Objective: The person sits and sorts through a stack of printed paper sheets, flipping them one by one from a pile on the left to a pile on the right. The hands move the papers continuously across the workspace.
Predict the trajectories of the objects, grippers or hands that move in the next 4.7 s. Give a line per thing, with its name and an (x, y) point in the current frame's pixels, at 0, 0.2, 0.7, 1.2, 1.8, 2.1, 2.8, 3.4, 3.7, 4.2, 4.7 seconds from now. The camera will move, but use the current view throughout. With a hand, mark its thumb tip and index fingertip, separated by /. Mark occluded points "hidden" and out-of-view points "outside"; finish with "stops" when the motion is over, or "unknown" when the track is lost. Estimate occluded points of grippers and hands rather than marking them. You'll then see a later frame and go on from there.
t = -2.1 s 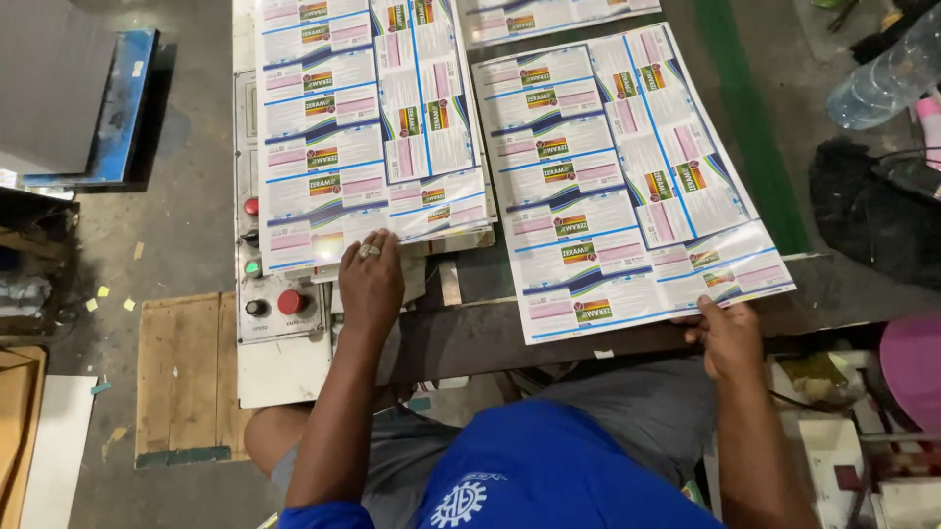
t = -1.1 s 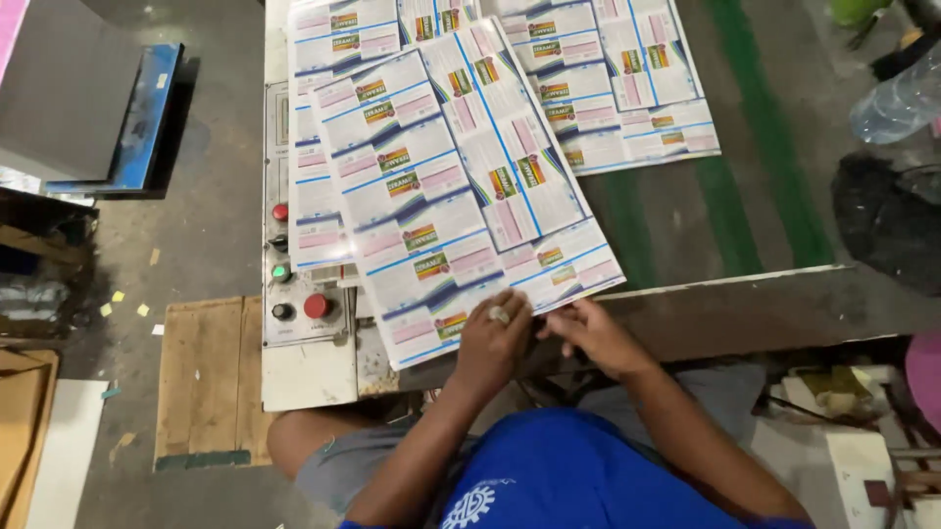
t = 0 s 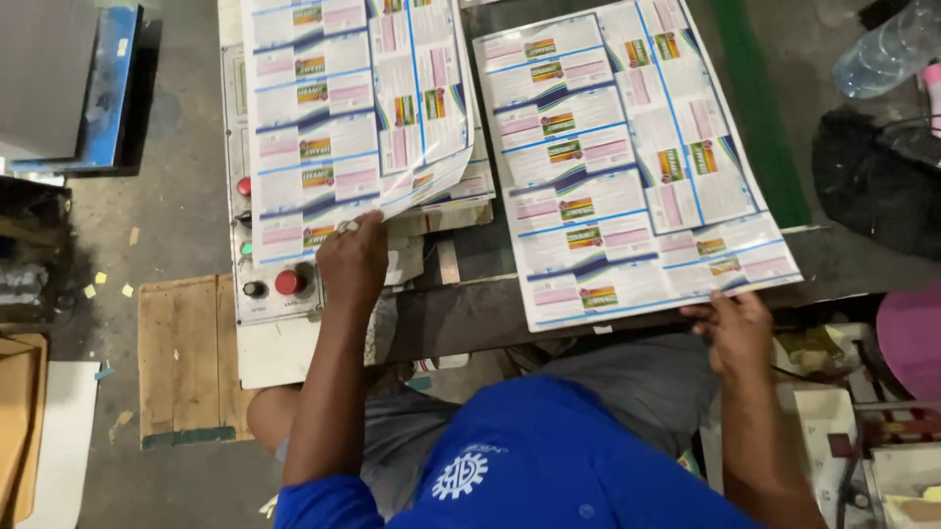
printed paper sheet: (625, 162) (642, 135) (572, 37) (572, 37) (572, 37) (572, 37) hidden hidden hidden hidden hidden
printed paper sheet: (357, 115) (380, 117) (370, 135) (475, 197) (599, 200) (589, 174) (564, 18) (564, 18) (564, 18) hidden hidden
printed paper sheet: hidden hidden (449, 239) (449, 239) (333, 134) (338, 132) (369, 150) (419, 189) (517, 197) (596, 156) (588, 85)
printed paper sheet: hidden hidden hidden hidden hidden hidden hidden (156, 135) (156, 135) (156, 135) (360, 114)
left hand: (380, 224)/(379, 220) (399, 249)/(399, 234) (378, 255)/(381, 236) (519, 319)/(515, 286) (382, 269)/(378, 244) (382, 260)/(381, 248) (400, 279)/(401, 261) (468, 290)/(459, 266) (398, 248)/(378, 224) (396, 245)/(364, 209) (369, 245)/(371, 228)
right hand: (716, 292)/(712, 282) (690, 253)/(686, 245) (643, 211)/(645, 193) (595, 268)/(584, 261) (716, 305)/(712, 293) (691, 277)/(688, 267) (660, 172)/(671, 160) (586, 254)/(580, 246) (661, 290)/(658, 268) (703, 273)/(699, 267) (686, 169)/(683, 158)

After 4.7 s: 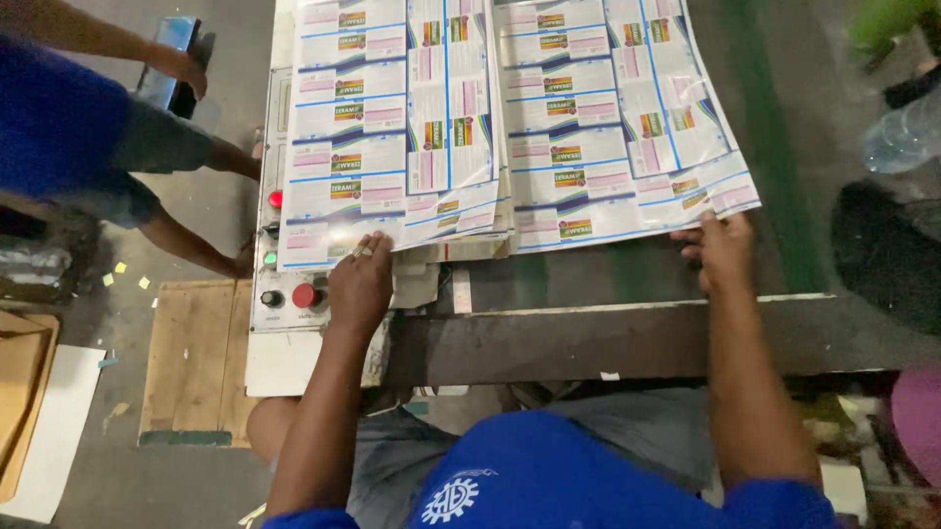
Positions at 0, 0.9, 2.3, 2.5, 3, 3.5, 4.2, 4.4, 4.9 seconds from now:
printed paper sheet: (615, 118) outside hidden hidden hidden hidden hidden hidden hidden
printed paper sheet: (390, 121) (440, 184) (597, 27) (597, 27) (597, 27) hidden hidden hidden hidden
printed paper sheet: hidden (294, 123) (387, 152) (447, 180) (577, 186) (624, 177) (626, 69) stops
printed paper sheet: hidden hidden hidden (334, 33) (334, 33) (392, 140) (409, 139) (465, 168) (606, 185)
left hand: (382, 255)/(386, 239) (503, 316)/(510, 286) (406, 282)/(412, 256) (491, 305)/(504, 275) (435, 244)/(412, 206) (386, 254)/(391, 238) (394, 266)/(402, 235) (499, 301)/(516, 268) (450, 278)/(424, 231)
right hand: (706, 209)/(704, 198) (548, 294)/(541, 285) (640, 190)/(644, 174) (568, 300)/(562, 271) (679, 294)/(676, 282) (699, 290)/(696, 281) (642, 250)/(641, 233) (563, 300)/(556, 274) (694, 296)/(696, 284)

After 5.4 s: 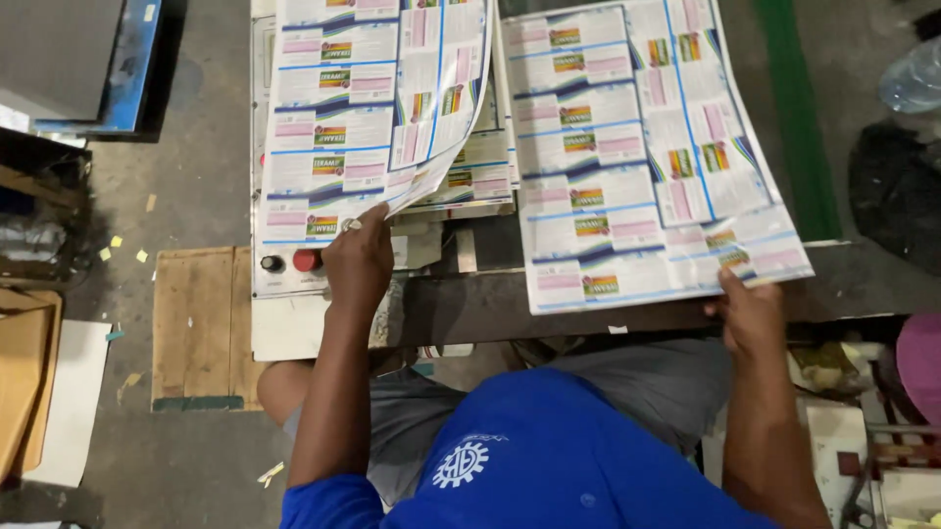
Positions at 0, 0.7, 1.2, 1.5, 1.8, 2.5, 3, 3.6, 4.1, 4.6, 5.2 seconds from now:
printed paper sheet: (647, 162) (607, 3) (607, 3) (607, 3) (607, 3) hidden hidden hidden hidden hidden hidden
printed paper sheet: (375, 106) (378, 151) (488, 174) (599, 169) (646, 173) (641, 63) outside outside hidden hidden hidden
printed paper sheet: (473, 173) (473, 173) (473, 173) (473, 173) (365, 99) (410, 91) (486, 191) (648, 175) (670, 143) outside outside
printed paper sheet: hidden hidden hidden hidden hidden (312, 173) (312, 173) (312, 173) (402, 98) (394, 114) (373, 187)
left hand: (385, 221)/(386, 206) (440, 263)/(448, 235) (471, 244)/(463, 215) (406, 242)/(379, 201) (369, 226)/(371, 202) (373, 233)/(375, 219) (514, 287)/(525, 260) (414, 251)/(397, 216) (409, 242)/(405, 225) (398, 250)/(401, 235) (498, 283)/(502, 254)
right hand: (723, 271)/(725, 261) (642, 219)/(641, 201) (641, 245)/(637, 232) (740, 274)/(740, 270) (765, 284)/(767, 270) (726, 138)/(720, 134) (578, 273)/(567, 254) (738, 271)/(736, 266) (713, 262)/(710, 256) (695, 189)/(704, 173) (534, 248)/(525, 239)

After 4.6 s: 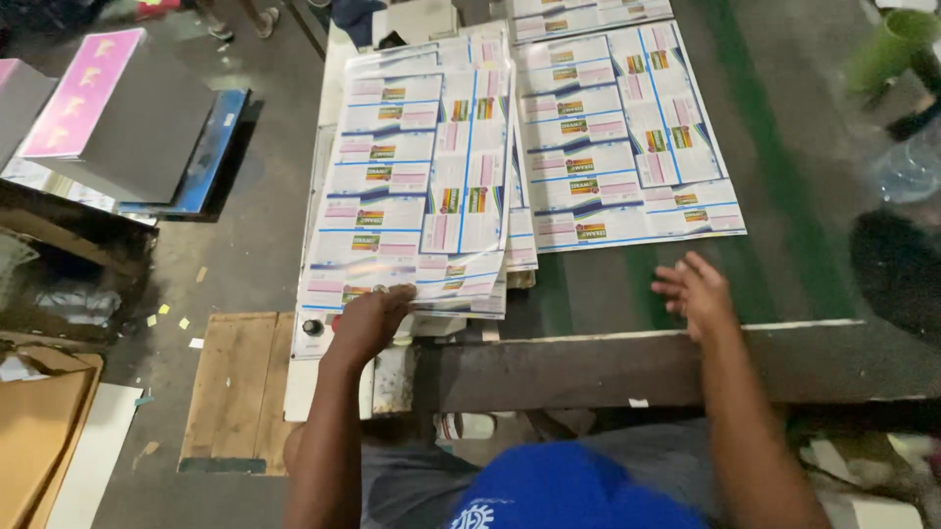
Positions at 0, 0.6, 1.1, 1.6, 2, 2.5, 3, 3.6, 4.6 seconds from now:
printed paper sheet: (419, 184) (399, 234) (603, 221) (629, 200) (625, 137) (641, 88) (641, 88) hidden hidden
printed paper sheet: hidden (310, 213) (310, 213) (400, 169) (422, 182) (462, 175) (593, 218) (631, 198) (616, 81)
printed paper sheet: hidden hidden hidden hidden hidden (385, 167) (385, 167) (441, 194) (547, 268)
left hand: (409, 308)/(412, 294) (498, 340)/(502, 312) (428, 298)/(414, 259) (413, 291)/(411, 279) (409, 294)/(413, 283) (496, 307)/(508, 277) (421, 297)/(412, 274) (405, 291)/(407, 280) (384, 321)/(376, 304)
right hand: (680, 267)/(689, 254) (533, 312)/(525, 304) (723, 336)/(722, 329) (713, 310)/(712, 302) (685, 205)/(681, 201) (573, 306)/(571, 284) (710, 331)/(707, 327) (713, 284)/(708, 279) (670, 334)/(665, 331)

